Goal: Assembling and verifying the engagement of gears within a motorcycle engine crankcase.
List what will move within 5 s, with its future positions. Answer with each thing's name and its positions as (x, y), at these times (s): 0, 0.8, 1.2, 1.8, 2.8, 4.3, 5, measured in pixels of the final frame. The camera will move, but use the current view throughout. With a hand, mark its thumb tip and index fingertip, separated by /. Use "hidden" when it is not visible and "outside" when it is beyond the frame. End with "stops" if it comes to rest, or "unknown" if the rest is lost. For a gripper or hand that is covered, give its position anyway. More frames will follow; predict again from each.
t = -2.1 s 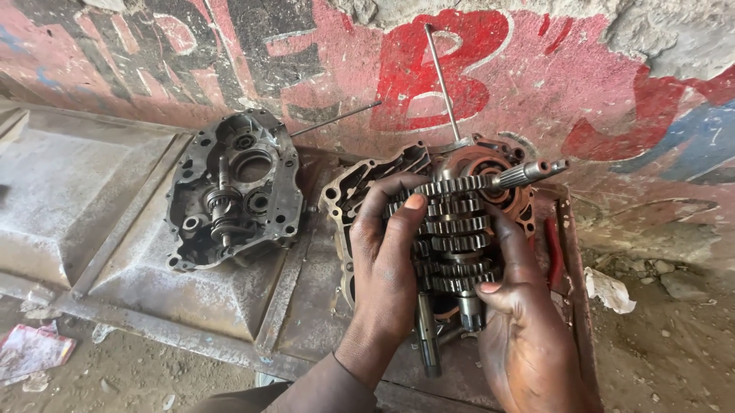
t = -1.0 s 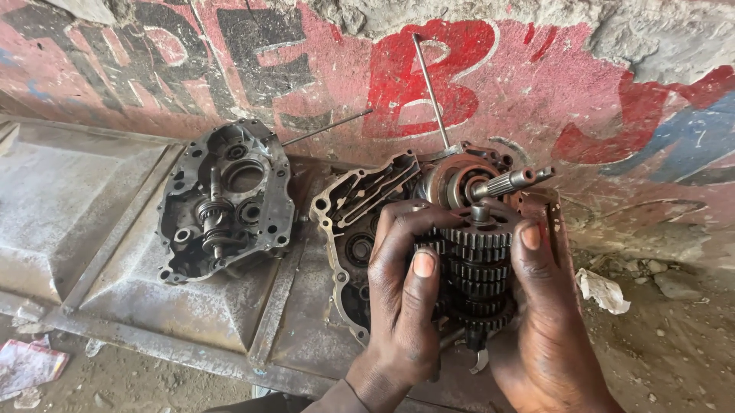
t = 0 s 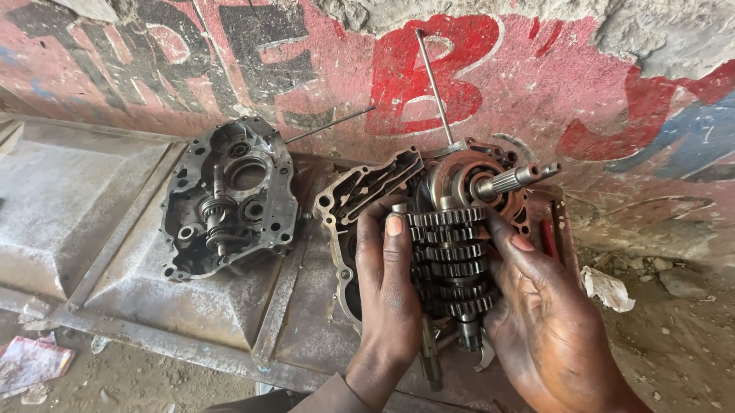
thick transmission shaft with large gears: (459, 266) (434, 251) (431, 249) (442, 267) (453, 259) (451, 278) (437, 264)
long transmission shaft with small gears: (421, 287) (408, 289) (410, 293) (416, 295) (421, 293) (422, 302) (421, 332)
left hand: (392, 223)/(404, 204) (388, 207)/(409, 210) (385, 207)/(422, 202) (374, 219)/(404, 213) (380, 219)/(424, 207) (390, 224)/(393, 217) (393, 217)/(416, 234)
right hand: (511, 241)/(476, 190) (460, 295)/(456, 195) (458, 282)/(448, 194) (480, 246)/(451, 190) (481, 240)/(476, 195) (459, 273)/(464, 201) (444, 318)/(452, 199)

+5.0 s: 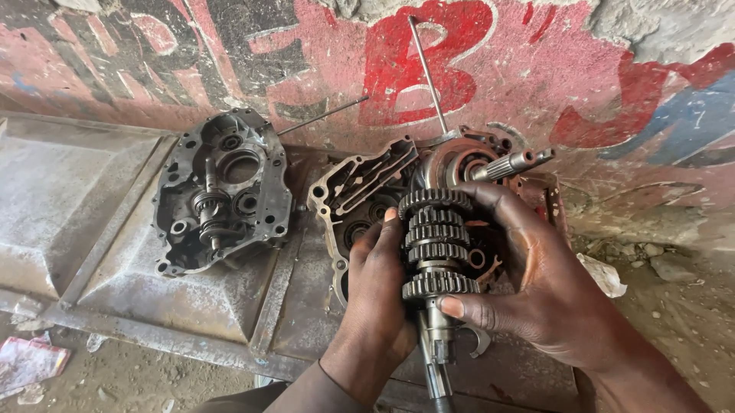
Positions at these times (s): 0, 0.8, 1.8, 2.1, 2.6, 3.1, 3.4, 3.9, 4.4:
thick transmission shaft with large gears: (438, 254) (491, 223) (546, 208) (541, 222) (531, 224) (519, 234) (540, 221) (540, 214) (534, 218)
long transmission shaft with small gears: (423, 321) (432, 299) (421, 297) (426, 297) (437, 299) (433, 305) (423, 286) (430, 260) (435, 253)
left hand: (392, 208)/(416, 224) (440, 227)/(437, 204) (394, 217)/(428, 210) (400, 218)/(405, 221) (447, 230)/(426, 206) (413, 224)/(438, 216) (397, 235)/(398, 209) (404, 237)/(393, 219) (424, 253)/(387, 222)
right hand: (446, 306)/(452, 189) (526, 238)/(505, 177) (637, 179)/(566, 176) (619, 184)/(534, 180) (593, 194)/(508, 170) (570, 188)/(544, 188) (601, 175)/(569, 185) (598, 172)/(553, 181) (589, 176)/(544, 169)

